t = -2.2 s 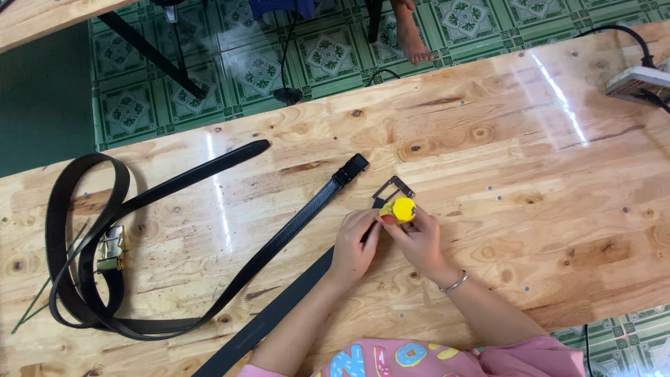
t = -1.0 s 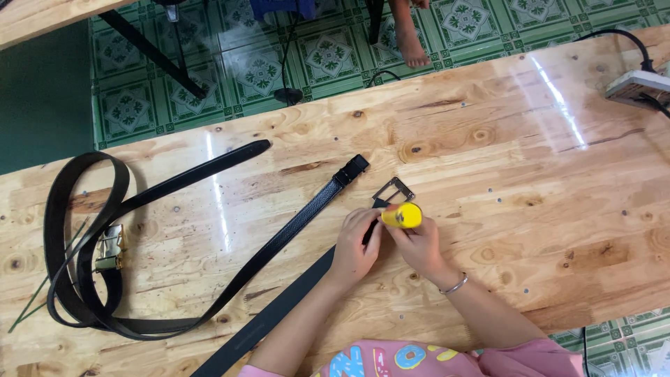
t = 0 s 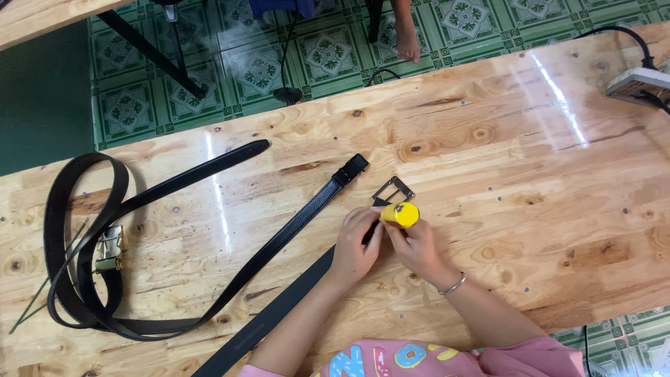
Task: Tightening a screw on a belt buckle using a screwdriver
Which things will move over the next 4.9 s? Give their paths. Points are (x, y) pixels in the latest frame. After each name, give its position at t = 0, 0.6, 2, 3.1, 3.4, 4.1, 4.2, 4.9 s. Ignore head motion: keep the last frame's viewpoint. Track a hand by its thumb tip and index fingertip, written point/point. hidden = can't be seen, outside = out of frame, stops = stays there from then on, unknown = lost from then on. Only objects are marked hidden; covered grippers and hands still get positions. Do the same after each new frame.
yellow and red screwdriver: (395, 216) (391, 212) (411, 218) (409, 225) (403, 221) (388, 207) (383, 204) (381, 210)
right hand: (391, 224)/(387, 221) (388, 222)/(391, 222) (384, 218)/(398, 220) (374, 217)/(383, 221) (378, 220)/(390, 231) (372, 219)/(397, 236) (371, 224)/(393, 236) (382, 216)/(386, 219)

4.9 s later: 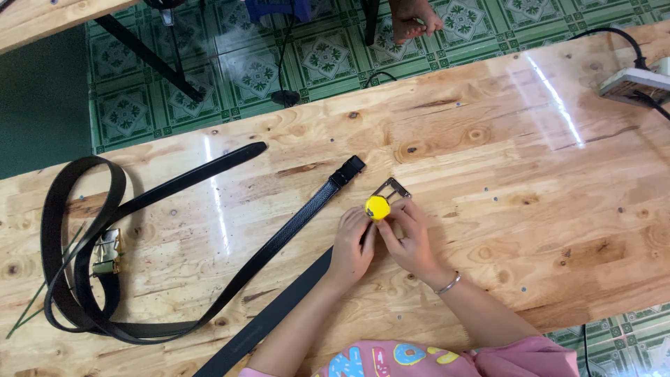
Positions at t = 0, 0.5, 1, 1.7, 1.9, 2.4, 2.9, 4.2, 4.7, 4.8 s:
yellow and red screwdriver: (377, 210) (392, 203) (393, 208) (387, 211) (381, 205) (393, 210) (388, 209) (380, 210) (399, 221) (396, 218)

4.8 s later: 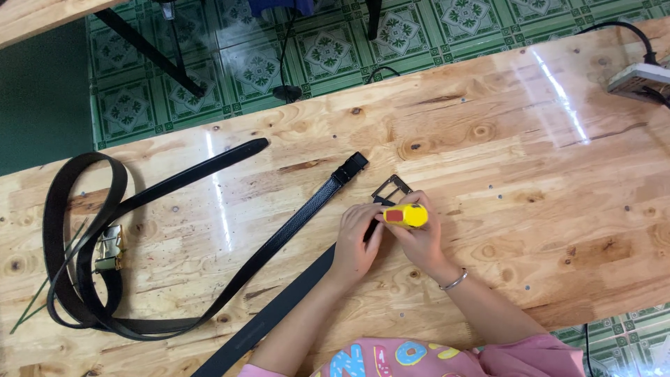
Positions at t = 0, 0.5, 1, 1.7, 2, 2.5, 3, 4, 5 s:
yellow and red screwdriver: (400, 216) (391, 207) (393, 198) (396, 201) (406, 191) (378, 206) (381, 204) (409, 209) (394, 206)
right hand: (380, 217)/(394, 216) (379, 220)/(387, 211) (380, 218)/(384, 207) (388, 215)/(386, 209) (390, 213)/(396, 198) (384, 216)/(382, 212) (387, 212)/(384, 209) (376, 220)/(390, 203) (375, 220)/(378, 210)

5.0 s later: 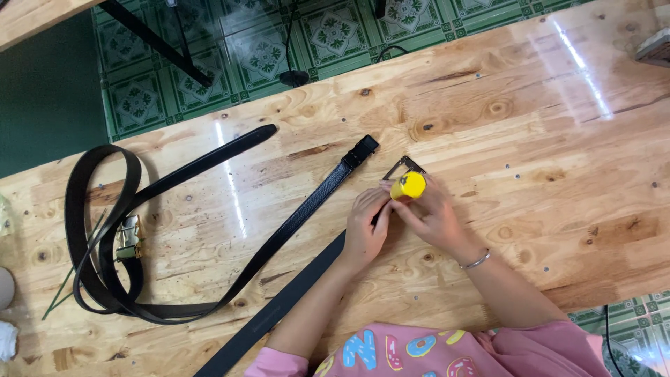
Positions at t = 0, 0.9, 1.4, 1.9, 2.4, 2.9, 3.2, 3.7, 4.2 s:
yellow and red screwdriver: (405, 188) (421, 212) (414, 197) (418, 190) (409, 192) (400, 202) (390, 198) (383, 193) (382, 188)
right hand: (385, 203)/(388, 193) (380, 210)/(385, 207) (384, 198)/(379, 195) (383, 198)/(404, 203) (396, 198)/(392, 197) (392, 202)/(396, 196) (390, 204)/(393, 196) (392, 200)/(393, 191) (384, 212)/(392, 189)

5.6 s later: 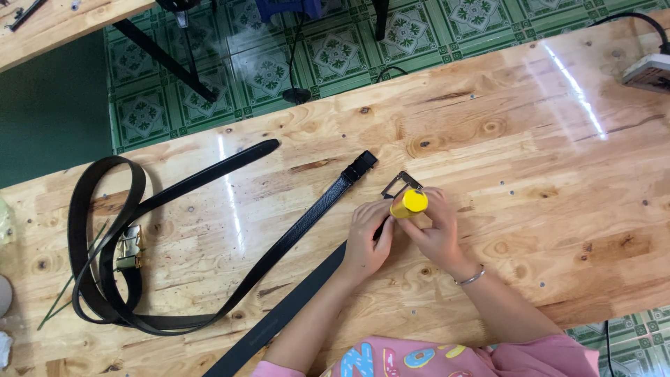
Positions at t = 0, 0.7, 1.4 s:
yellow and red screwdriver: (406, 205) (416, 206) (399, 227)
right hand: (395, 213)/(404, 205) (395, 212)/(395, 204) (392, 227)/(396, 211)

